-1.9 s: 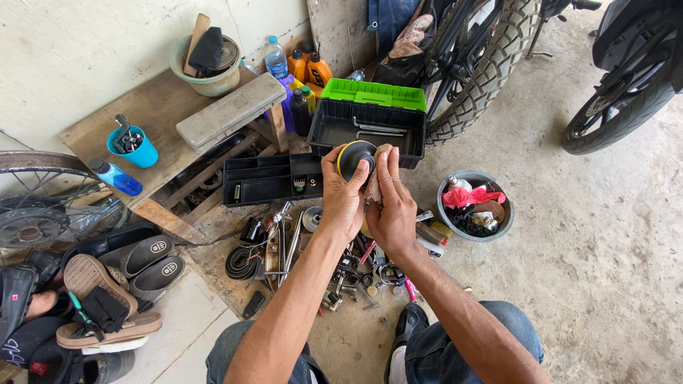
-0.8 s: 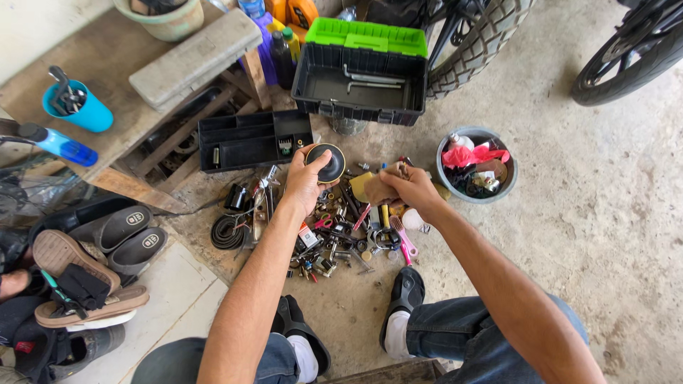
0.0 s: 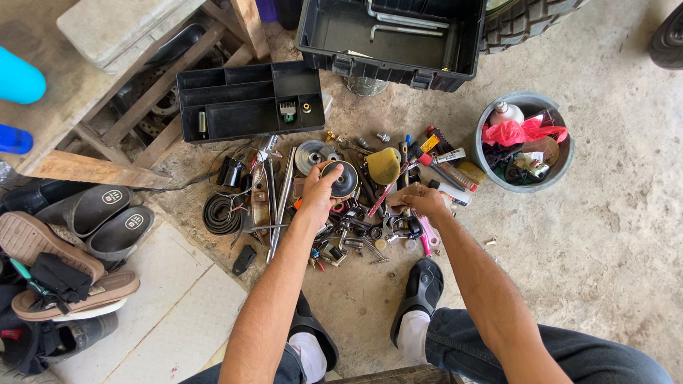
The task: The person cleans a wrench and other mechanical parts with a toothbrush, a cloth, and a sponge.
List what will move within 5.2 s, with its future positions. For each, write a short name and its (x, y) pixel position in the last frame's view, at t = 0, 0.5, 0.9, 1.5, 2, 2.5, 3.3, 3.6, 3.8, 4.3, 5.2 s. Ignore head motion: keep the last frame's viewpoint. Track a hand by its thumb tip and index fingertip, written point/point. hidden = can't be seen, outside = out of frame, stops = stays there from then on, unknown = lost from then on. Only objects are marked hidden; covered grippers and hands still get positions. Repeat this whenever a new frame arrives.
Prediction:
black and yellow round backing pad: (338, 179) (344, 174) (382, 169) (482, 174) (505, 167) (513, 171) (506, 172) (506, 173) (508, 179) stops
left hand: (340, 166)/(335, 163) (343, 162)/(338, 163) (401, 184)/(387, 164) (504, 204)/(495, 174) (516, 184)/(523, 151) (517, 188)/(524, 150) (503, 192)/(506, 161) (502, 194)/(503, 168) (508, 189)/(510, 164) (470, 185)/(468, 164) (360, 183)/(350, 168)
right hand: (405, 199)/(407, 195) (386, 164)/(384, 168) (424, 141)/(395, 159) (511, 179)/(502, 164) (532, 174)/(528, 165) (538, 174)/(535, 172) (530, 176)/(530, 178) (536, 180)/(533, 182) (544, 182)/(541, 185) (528, 191)/(527, 187) (425, 195)/(426, 184)

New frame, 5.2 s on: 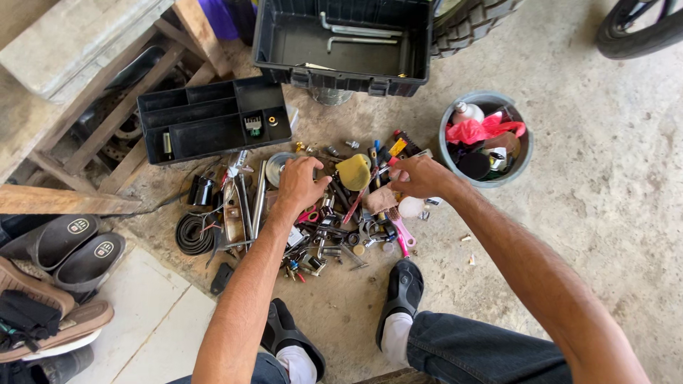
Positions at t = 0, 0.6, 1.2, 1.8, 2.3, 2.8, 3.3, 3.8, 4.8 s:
yellow sponge: (353, 172) (353, 172) (349, 180) (341, 152) (355, 192) (356, 184) (382, 205) (378, 197) (363, 172)
left hand: (330, 180)/(319, 166) (308, 191)/(300, 185) (305, 187)/(297, 181) (326, 157)/(313, 136) (335, 179)/(337, 158) (336, 172)/(335, 152) (344, 202)/(354, 180) (357, 190)/(329, 171) (313, 144)/(343, 147)
right hand: (394, 187)/(394, 176) (381, 180)/(387, 175) (361, 192)/(370, 182) (363, 161)/(367, 145) (403, 170)/(388, 164) (399, 157)/(375, 161) (420, 148)/(384, 138) (403, 169)/(396, 138) (391, 184)/(393, 161)

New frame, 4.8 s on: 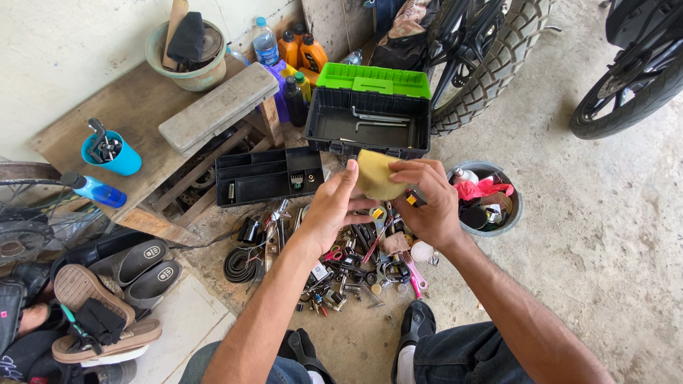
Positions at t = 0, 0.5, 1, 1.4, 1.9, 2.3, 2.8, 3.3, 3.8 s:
yellow sponge: (379, 175) (362, 175) (363, 176) (371, 181) (389, 180) (388, 175) (395, 176) (383, 181) (394, 183)
left hand: (350, 169)/(366, 178) (356, 178)/(352, 166) (356, 181)/(352, 166) (362, 186)/(359, 169) (375, 201)/(376, 177) (366, 194)/(346, 145) (367, 232)/(341, 190) (371, 198)/(361, 171) (339, 154)/(358, 168)
right hand: (396, 196)/(396, 178) (373, 226)/(381, 167) (364, 230)/(393, 157) (400, 179)/(411, 146) (413, 171)/(395, 167) (410, 173)/(397, 166) (418, 174)/(404, 169) (396, 205)/(395, 173) (414, 206)/(404, 186)

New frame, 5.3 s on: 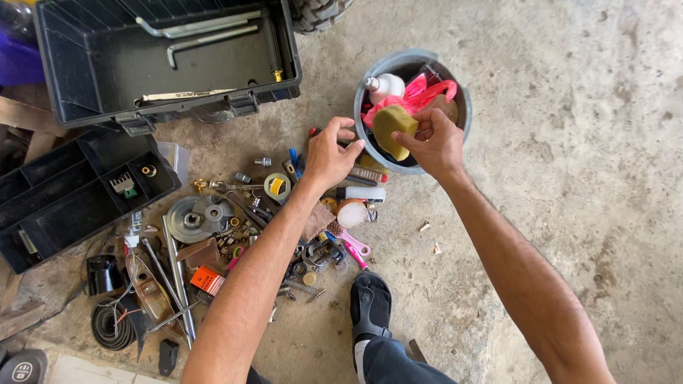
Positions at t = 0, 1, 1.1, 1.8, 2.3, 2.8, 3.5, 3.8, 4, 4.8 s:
yellow sponge: (394, 130) (384, 144) stops
silver double-ended ring wrench: (281, 196) (281, 196) (281, 196) (281, 196) (281, 196) (292, 209) (288, 233) (294, 241) (295, 246) outside
left hand: (360, 143)/(349, 121) (275, 178)/(272, 179) (264, 184)/(257, 187) (212, 214)/(206, 224) (210, 235)/(206, 239) (226, 236)/(222, 240) (182, 236)/(185, 239) (157, 253)/(161, 255) (151, 261)/(156, 262) outside/(223, 316)
right hand: (395, 134)/(413, 121) (373, 145)/(382, 130) (360, 164)/(365, 146) (280, 217)/(283, 202) (295, 194)/(296, 170) (293, 177)/(291, 168) (291, 196)/(292, 188) (301, 197)/(304, 191) (300, 202)/(303, 198) (173, 298)/(181, 299)

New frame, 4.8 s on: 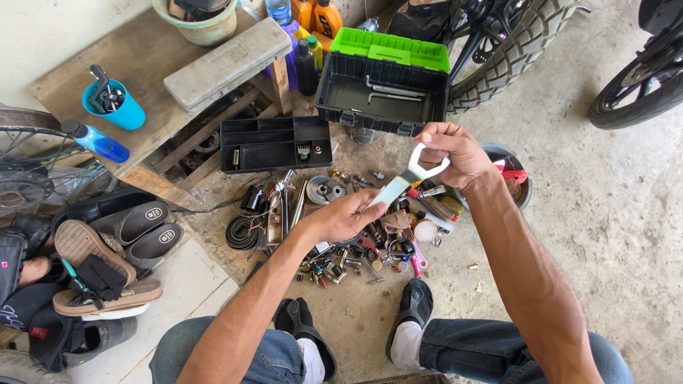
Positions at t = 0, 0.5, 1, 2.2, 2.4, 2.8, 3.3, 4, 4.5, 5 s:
silver double-ended ring wrench: (397, 187) (390, 156) (374, 174) (344, 183) (341, 185) (331, 187) (323, 188) (324, 184) (334, 160) (350, 175)
red and white toothbrush: (370, 244) (370, 244) (370, 244) (370, 244) (370, 244) (375, 253) (372, 246) (366, 213) (383, 167) (423, 175)
left hand: (384, 206)/(386, 196) (375, 176)/(384, 193) (384, 180)/(373, 186) (345, 190)/(345, 186) (345, 189)/(343, 189) (337, 193)/(335, 191) (329, 193)/(327, 190) (332, 188)/(330, 184) (327, 153)/(339, 154) (338, 157)/(359, 152)
right hand: (427, 136)/(426, 140) (414, 132)/(405, 121) (398, 179)/(386, 165) (415, 206)/(415, 207) (400, 224)/(400, 225) (383, 266)/(385, 264) (375, 258)/(381, 256) (367, 222)/(369, 223) (385, 174)/(380, 168) (432, 172)/(421, 169)

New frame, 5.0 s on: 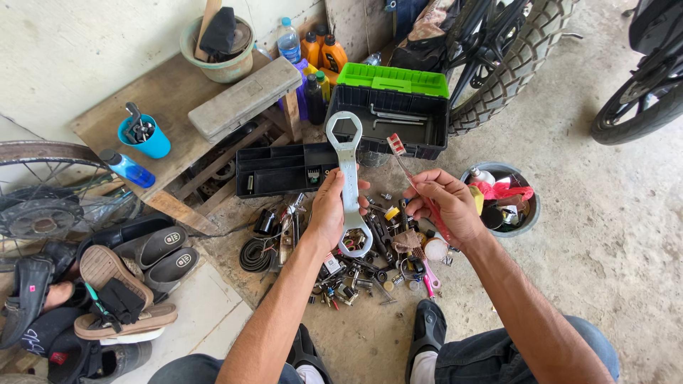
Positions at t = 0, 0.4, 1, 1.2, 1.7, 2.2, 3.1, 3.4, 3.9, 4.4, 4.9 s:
silver double-ended ring wrench: (349, 185) (353, 183) (366, 160) (368, 156) (361, 150) (387, 168) (368, 159) (367, 155) (379, 171) (383, 178) (398, 185)
red and white toothbrush: (417, 186) (403, 187) (391, 148) (394, 141) (392, 179) (416, 149) (410, 169) (403, 188) (457, 127) (473, 132) (491, 127)
left hand: (339, 173)/(358, 169) (343, 173)/(360, 168) (355, 153)/(373, 149) (354, 149)/(374, 139) (348, 144)/(367, 134) (380, 168)/(396, 159) (357, 143)/(377, 133) (356, 143)/(375, 134) (375, 161)/(392, 155) (400, 183)/(389, 165) (402, 178)/(410, 171)
right hand: (425, 182)/(415, 181) (412, 184)/(396, 181) (401, 161)/(388, 150) (403, 157)/(397, 151) (401, 192)/(399, 183) (422, 162)/(421, 158) (412, 179)/(410, 172) (407, 198)/(403, 190) (461, 137)/(444, 140) (441, 151)/(422, 160) (455, 146)/(435, 155)

